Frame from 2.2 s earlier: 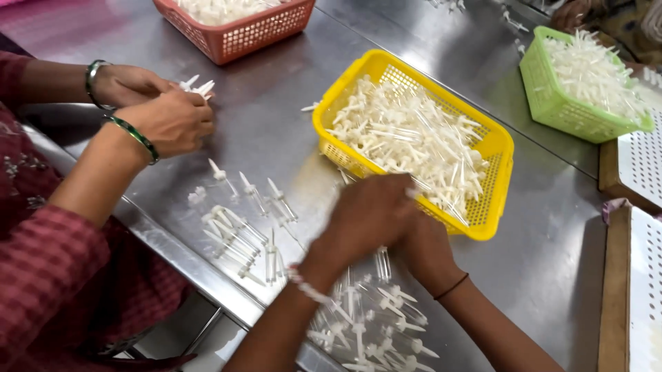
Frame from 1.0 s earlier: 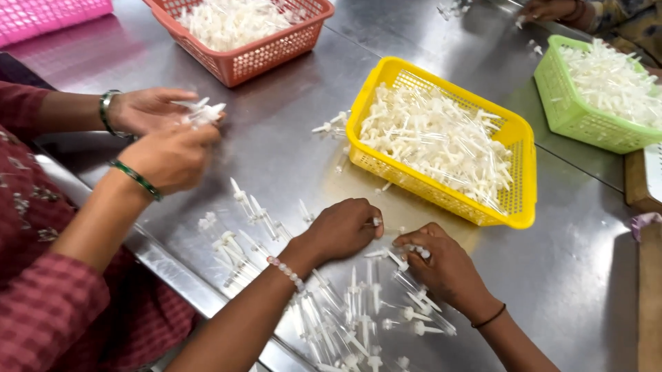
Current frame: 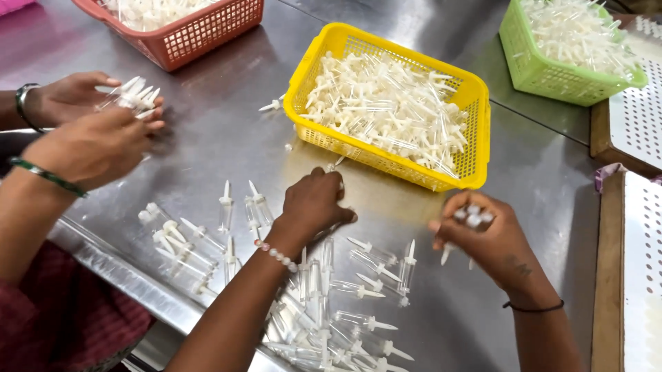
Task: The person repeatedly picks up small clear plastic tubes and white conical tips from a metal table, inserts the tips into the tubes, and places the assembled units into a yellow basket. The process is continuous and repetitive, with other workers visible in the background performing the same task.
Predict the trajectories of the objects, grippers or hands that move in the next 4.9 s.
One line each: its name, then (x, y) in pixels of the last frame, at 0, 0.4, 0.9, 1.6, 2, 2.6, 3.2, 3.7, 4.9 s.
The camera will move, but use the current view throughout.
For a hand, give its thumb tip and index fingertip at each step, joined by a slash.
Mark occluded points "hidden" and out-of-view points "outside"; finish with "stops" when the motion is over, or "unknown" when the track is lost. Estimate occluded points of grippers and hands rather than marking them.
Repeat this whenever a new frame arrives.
bunch of white-tipped clear tubes: (471, 219) (432, 272) (454, 242) (437, 246) (449, 249) (453, 242) (445, 240) (441, 240) (438, 225)
bunch of white-tipped clear tubes: (363, 195) (398, 214) (393, 237) (384, 243) (404, 307) (390, 246) (392, 244) (391, 244) (420, 225)
left hand: (353, 217)/(340, 194) (407, 232)/(393, 217) (393, 257)/(394, 234) (411, 239)/(414, 237) (393, 323)/(404, 302) (407, 219)/(413, 232) (397, 201)/(405, 222) (392, 197)/(414, 226) (174, 142)/(189, 142)
right hand: (442, 219)/(451, 219) (428, 286)/(418, 272) (424, 252)/(437, 251) (417, 244)/(416, 238) (437, 236)/(428, 231) (448, 225)/(436, 216) (434, 225)/(428, 220) (431, 223)/(425, 220) (423, 206)/(433, 203)

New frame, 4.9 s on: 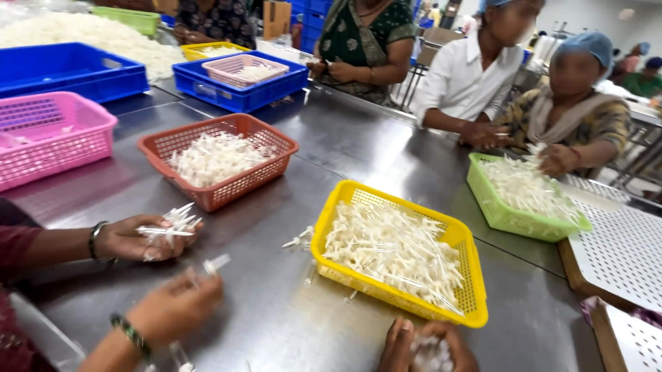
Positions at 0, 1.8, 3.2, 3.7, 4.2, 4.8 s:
bunch of white-tipped clear tubes: (418, 353) outside hidden hidden hidden hidden
left hand: (193, 280)/(207, 280) outside unknown

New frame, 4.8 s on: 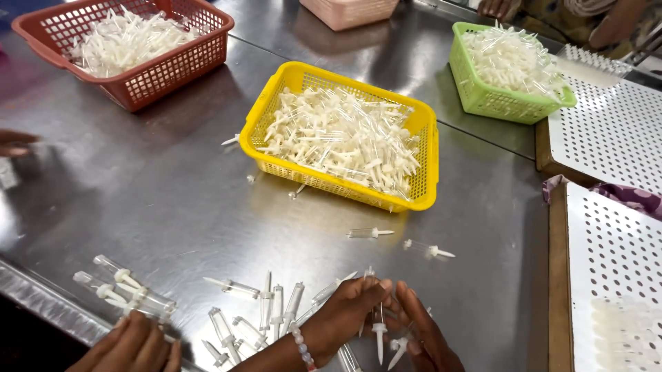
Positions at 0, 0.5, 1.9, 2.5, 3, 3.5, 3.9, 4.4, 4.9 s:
bunch of white-tipped clear tubes: (374, 315) (399, 321) (348, 261) (309, 252) (325, 262) (298, 253) (298, 251) (262, 231) (253, 231)
bunch of white-tipped clear tubes: hidden hidden hidden hidden hidden (370, 284) (328, 335) (309, 284) (305, 294)
left hand: (150, 345)/(156, 329) (155, 348)/(141, 328) (351, 239)/(359, 241) (307, 229)/(312, 227) (330, 237)/(335, 231) (304, 230)/(305, 221) (293, 222)/(296, 216) (261, 210)/(259, 202) (248, 209)/(245, 200)
right hand: (410, 336)/(414, 292) (449, 321)/(447, 293) (375, 243)/(371, 235) (389, 247)/(392, 230) (363, 261)/(355, 245) (369, 299)/(357, 282) (344, 329)/(335, 320) (296, 293)/(310, 273) (299, 310)/(309, 275)

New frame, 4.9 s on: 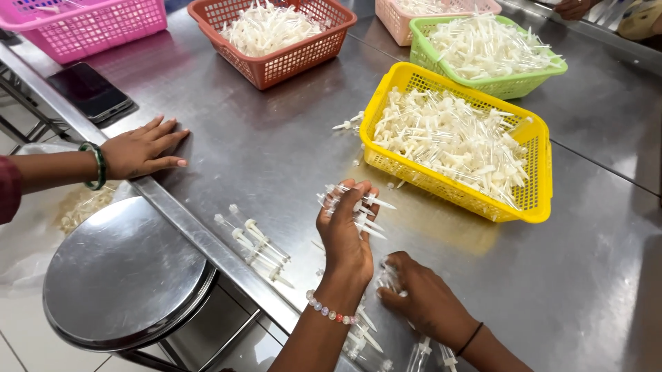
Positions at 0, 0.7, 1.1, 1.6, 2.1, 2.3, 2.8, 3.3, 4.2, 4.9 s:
bunch of white-tipped clear tubes: (356, 210) (367, 208) (372, 208) (383, 221) (399, 233) (411, 241) (417, 245) (430, 245) (348, 211) (335, 214)
bunch of white-tipped clear tubes: (387, 279) (421, 234) (424, 241) (449, 237) (462, 235) (456, 235) (449, 241) hidden hidden hidden
left hand: (358, 189)/(351, 182) (372, 185)/(363, 181) (379, 187)/(371, 184) (389, 202)/(386, 193) (414, 218)/(411, 208) (428, 227)/(424, 219) (402, 228)/(404, 222) (312, 291)/(313, 277) (368, 205)/(356, 189) (348, 199)/(337, 186)
right hand: (381, 293)/(391, 263) (413, 232)/(417, 217) (408, 237)/(417, 222) (445, 224)/(440, 217) (446, 230)/(444, 219) (437, 232)/(436, 223) (430, 257)/(433, 221) (450, 221)/(427, 220) (376, 284)/(376, 273) (402, 280)/(399, 262)

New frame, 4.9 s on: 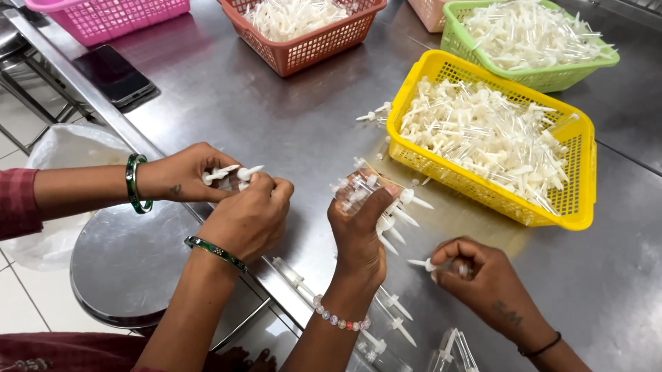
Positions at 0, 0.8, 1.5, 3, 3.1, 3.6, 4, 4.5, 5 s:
bunch of white-tipped clear tubes: (376, 205) (272, 231) (227, 257) (403, 348) (389, 342) (373, 325) (409, 300) (393, 311) outside
bunch of white-tipped clear tubes: (443, 267) (384, 250) (299, 247) outside outside (547, 364) (524, 325) outside hidden
left hand: (392, 191)/(379, 176) (310, 238)/(294, 212) (258, 257)/(244, 232) (437, 274)/(454, 274) (433, 185)/(473, 190) (432, 223)/(472, 221) (441, 319)/(426, 289) (405, 324)/(402, 284) outside
right hand: (436, 277)/(433, 258) (371, 262)/(378, 254) (286, 260)/(298, 254) outside outside outside/(543, 340) (510, 342)/(513, 316) outside outside

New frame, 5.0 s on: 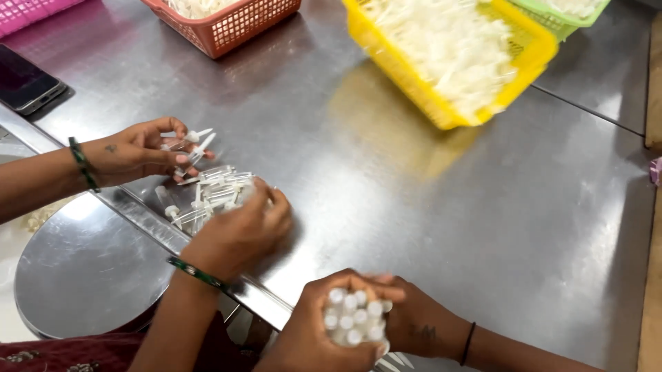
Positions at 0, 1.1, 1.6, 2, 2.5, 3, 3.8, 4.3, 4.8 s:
bunch of white-tipped clear tubes: (356, 316) (319, 277) (334, 280) (376, 246) hidden hidden hidden hidden hidden
bunch of white-tipped clear tubes: hidden (461, 356) (461, 259) (461, 183) (461, 72) hidden hidden hidden hidden
clear tube with white tip: hidden hidden hidden (309, 260) (309, 260) (309, 260) (316, 249) (364, 300) (271, 320)
left hand: (378, 347)/(378, 306) (344, 285)/(338, 255) (356, 285)/(345, 255) (402, 256)/(383, 227) (427, 108)/(415, 48) (245, 137)/(247, 118) (186, 128)/(193, 116) (203, 149)/(217, 150) (234, 200)/(228, 180)
right hand: (358, 339)/(352, 314) (450, 365)/(448, 353) unknown

